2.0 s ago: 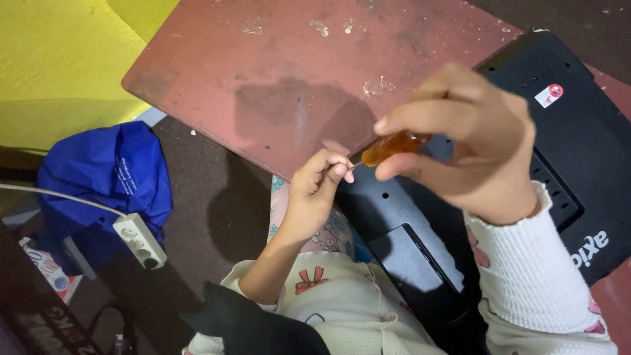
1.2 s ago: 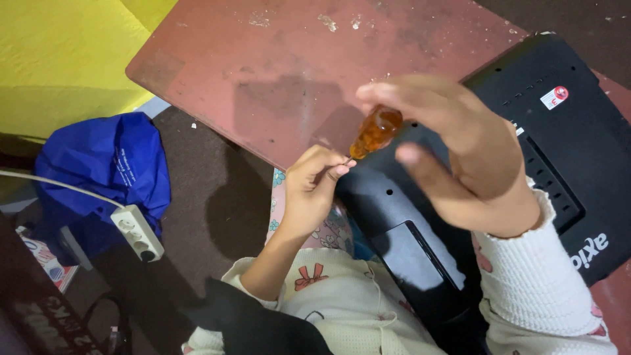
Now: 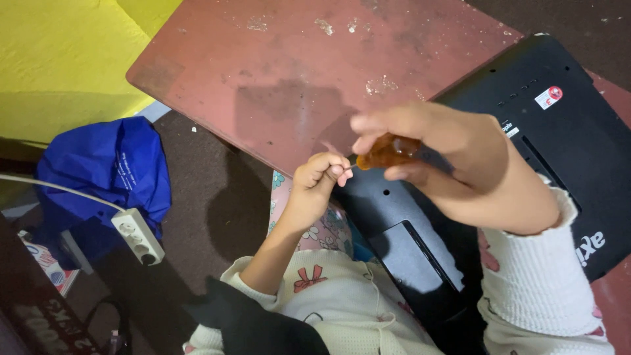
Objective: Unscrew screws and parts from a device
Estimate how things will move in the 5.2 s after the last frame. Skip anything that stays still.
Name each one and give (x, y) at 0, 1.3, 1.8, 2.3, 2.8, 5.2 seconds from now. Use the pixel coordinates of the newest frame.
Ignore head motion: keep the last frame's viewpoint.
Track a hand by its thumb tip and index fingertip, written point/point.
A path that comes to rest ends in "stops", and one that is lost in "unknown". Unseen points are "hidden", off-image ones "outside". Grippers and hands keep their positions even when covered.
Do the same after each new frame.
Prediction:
orange-handled screwdriver: (383, 154) (377, 143) (359, 122) (513, 174) (597, 316) (614, 232)
black Axioo all-in-one computer: (512, 202) (512, 202) (512, 202) (512, 202) (522, 215) (506, 185)
left hand: (339, 165)/(349, 173) (338, 164)/(340, 182) (266, 141)/(266, 133) (309, 152)/(312, 138) (395, 160)/(402, 140) outside
right hand: (385, 163)/(358, 124) (351, 169)/(344, 170) (328, 160)/(350, 167) (412, 149)/(401, 150) (590, 267)/(596, 240) (610, 192)/(602, 177)

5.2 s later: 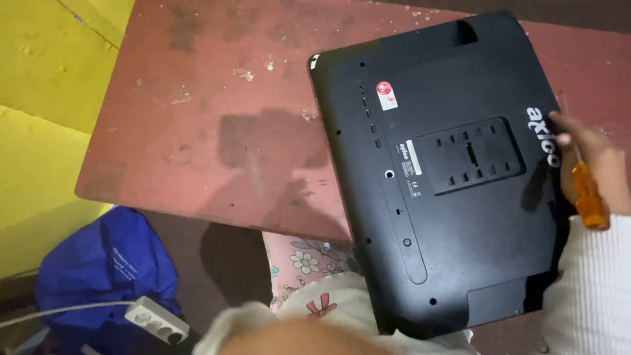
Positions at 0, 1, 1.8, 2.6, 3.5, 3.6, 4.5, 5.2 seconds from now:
orange-handled screwdriver: (581, 168) (531, 138) (383, 198) (402, 195) (509, 150) (527, 153) (524, 134) (520, 141)
black Axioo all-in-one computer: (451, 177) (442, 160) stops
left hand: outside (358, 148)/(356, 135) (375, 162)/(372, 154) (387, 165)/(384, 159) (376, 163)/(379, 161) (375, 163)/(378, 161) (380, 162)/(383, 160) (384, 161)/(389, 160)
right hand: (561, 133)/(552, 118) (481, 115)/(449, 114) (384, 168)/(381, 167) (389, 155)/(388, 158) (440, 129)/(425, 128) (463, 119)/(450, 118) (449, 142)/(447, 143) (436, 151)/(435, 151)

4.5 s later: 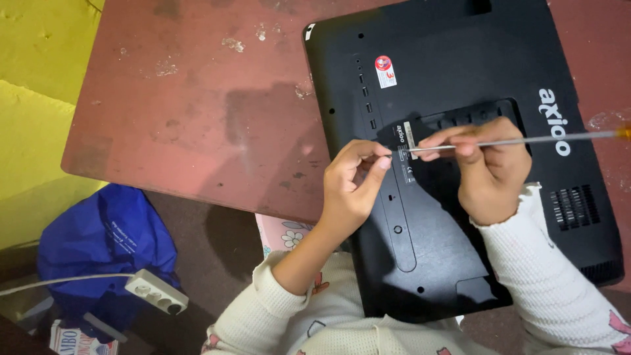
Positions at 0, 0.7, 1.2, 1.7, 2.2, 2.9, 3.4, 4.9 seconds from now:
orange-handled screwdriver: (552, 139) (546, 146) (550, 136) (460, 168) (440, 180) (408, 213) (406, 199) (396, 225)
black Axioo all-in-one computer: (455, 156) (455, 156) (453, 157) (434, 160) (438, 170) stops
small black screw: (390, 154) (393, 156) (401, 148) (346, 223) (347, 233) hidden hidden hidden
left hand: (383, 159)/(387, 157) (388, 159)/(393, 157) (327, 160)/(324, 130) (293, 163)/(290, 140) (298, 165)/(293, 141) (303, 167)/(295, 144) (322, 209)/(327, 191) (371, 238)/(367, 234)
right hand: (463, 143)/(460, 143) (448, 152)/(445, 151) (465, 138)/(466, 136) (364, 207)/(367, 212) (359, 219)/(366, 226) (346, 234)/(357, 238) (342, 234)/(353, 235) (354, 231)/(357, 242)

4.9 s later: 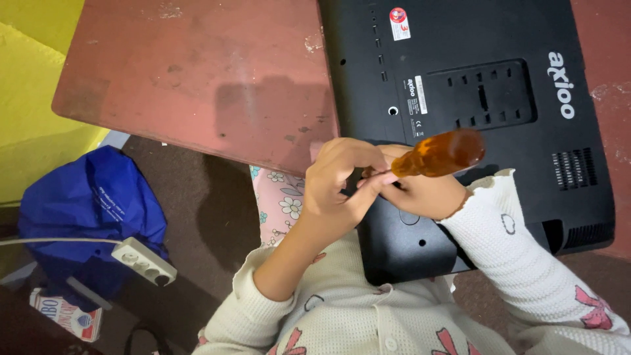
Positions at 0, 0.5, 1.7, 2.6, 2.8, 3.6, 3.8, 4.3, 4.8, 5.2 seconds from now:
orange-handled screwdriver: (416, 162) (412, 164) (414, 160) (409, 150) (396, 155) (409, 157) (411, 159) (421, 158) (394, 197) (425, 174)
left hand: (392, 170)/(389, 163) (386, 165)/(390, 168) (385, 168)/(389, 165) (377, 169)/(383, 162) (386, 171)/(377, 169) (386, 171)/(379, 169) (389, 171)/(383, 171) (394, 170)/(393, 171) (398, 241)/(387, 154) (488, 205)/(446, 176)
right hand: (369, 174)/(371, 185) (373, 174)/(379, 187) (375, 177)/(379, 182) (368, 173)/(369, 175) (372, 173)/(373, 176) (375, 174)/(370, 178) (373, 178)/(372, 180) (378, 169)/(389, 182) (374, 179)/(376, 179) (380, 183)/(380, 162)

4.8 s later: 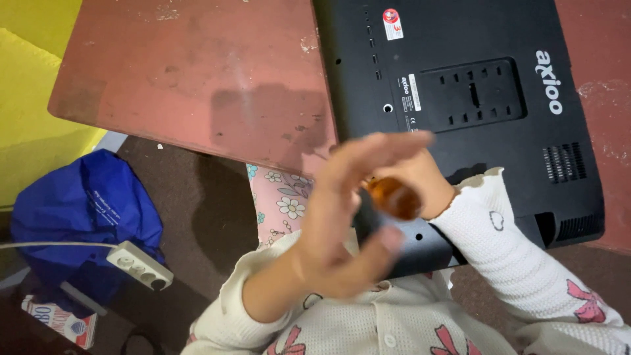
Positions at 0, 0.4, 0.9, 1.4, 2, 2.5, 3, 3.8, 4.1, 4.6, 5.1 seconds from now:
orange-handled screwdriver: (388, 193) (417, 166) (428, 143) (426, 140) (421, 199) (436, 154) (434, 173) (439, 200) (431, 131) (427, 138) (432, 152)
left hand: (391, 226)/(379, 140) (475, 187)/(435, 161) (435, 118)/(421, 150) (426, 158)/(433, 119) (442, 212)/(412, 186) (463, 185)/(491, 122) (463, 201)/(432, 154) (414, 206)/(448, 138) (415, 177)/(400, 132) (403, 140)/(431, 119) (458, 183)/(434, 148)
right hand: (369, 176)/(371, 176) (374, 179)/(374, 159) (500, 94)/(407, 101) (506, 98)/(427, 119) (415, 214)/(433, 174) (500, 179)/(460, 132) (466, 191)/(465, 147) (408, 216)/(458, 208) (376, 131)/(490, 152) (472, 113)/(426, 113) (411, 182)/(496, 157)

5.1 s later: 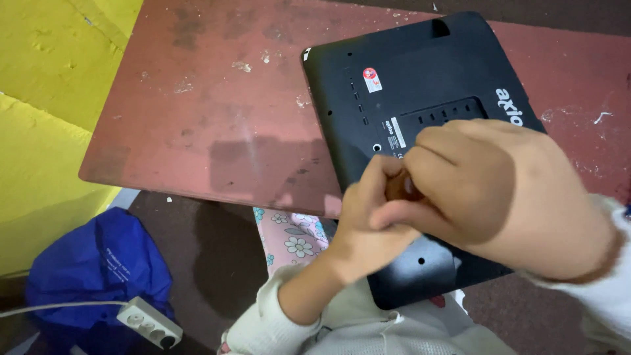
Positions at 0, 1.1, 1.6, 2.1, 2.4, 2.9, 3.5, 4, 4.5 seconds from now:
orange-handled screwdriver: (397, 186) (413, 201) (405, 202) (404, 183) (400, 169) (392, 194) (412, 167) (388, 156) (407, 162)
left hand: (426, 211)/(403, 182) (446, 211)/(451, 195) (446, 238)/(398, 180) (440, 200)/(432, 154) (416, 182)/(419, 172) (442, 249)/(368, 187) (442, 176)/(438, 117) (417, 165)/(416, 142) (390, 173)/(394, 170)
right hand: (376, 213)/(445, 187) (467, 201)/(411, 176) (394, 224)/(447, 192) (439, 190)/(440, 158) (476, 154)/(421, 161) (375, 205)/(414, 200) (427, 176)/(407, 155) (459, 141)/(399, 149) (390, 182)/(438, 163)

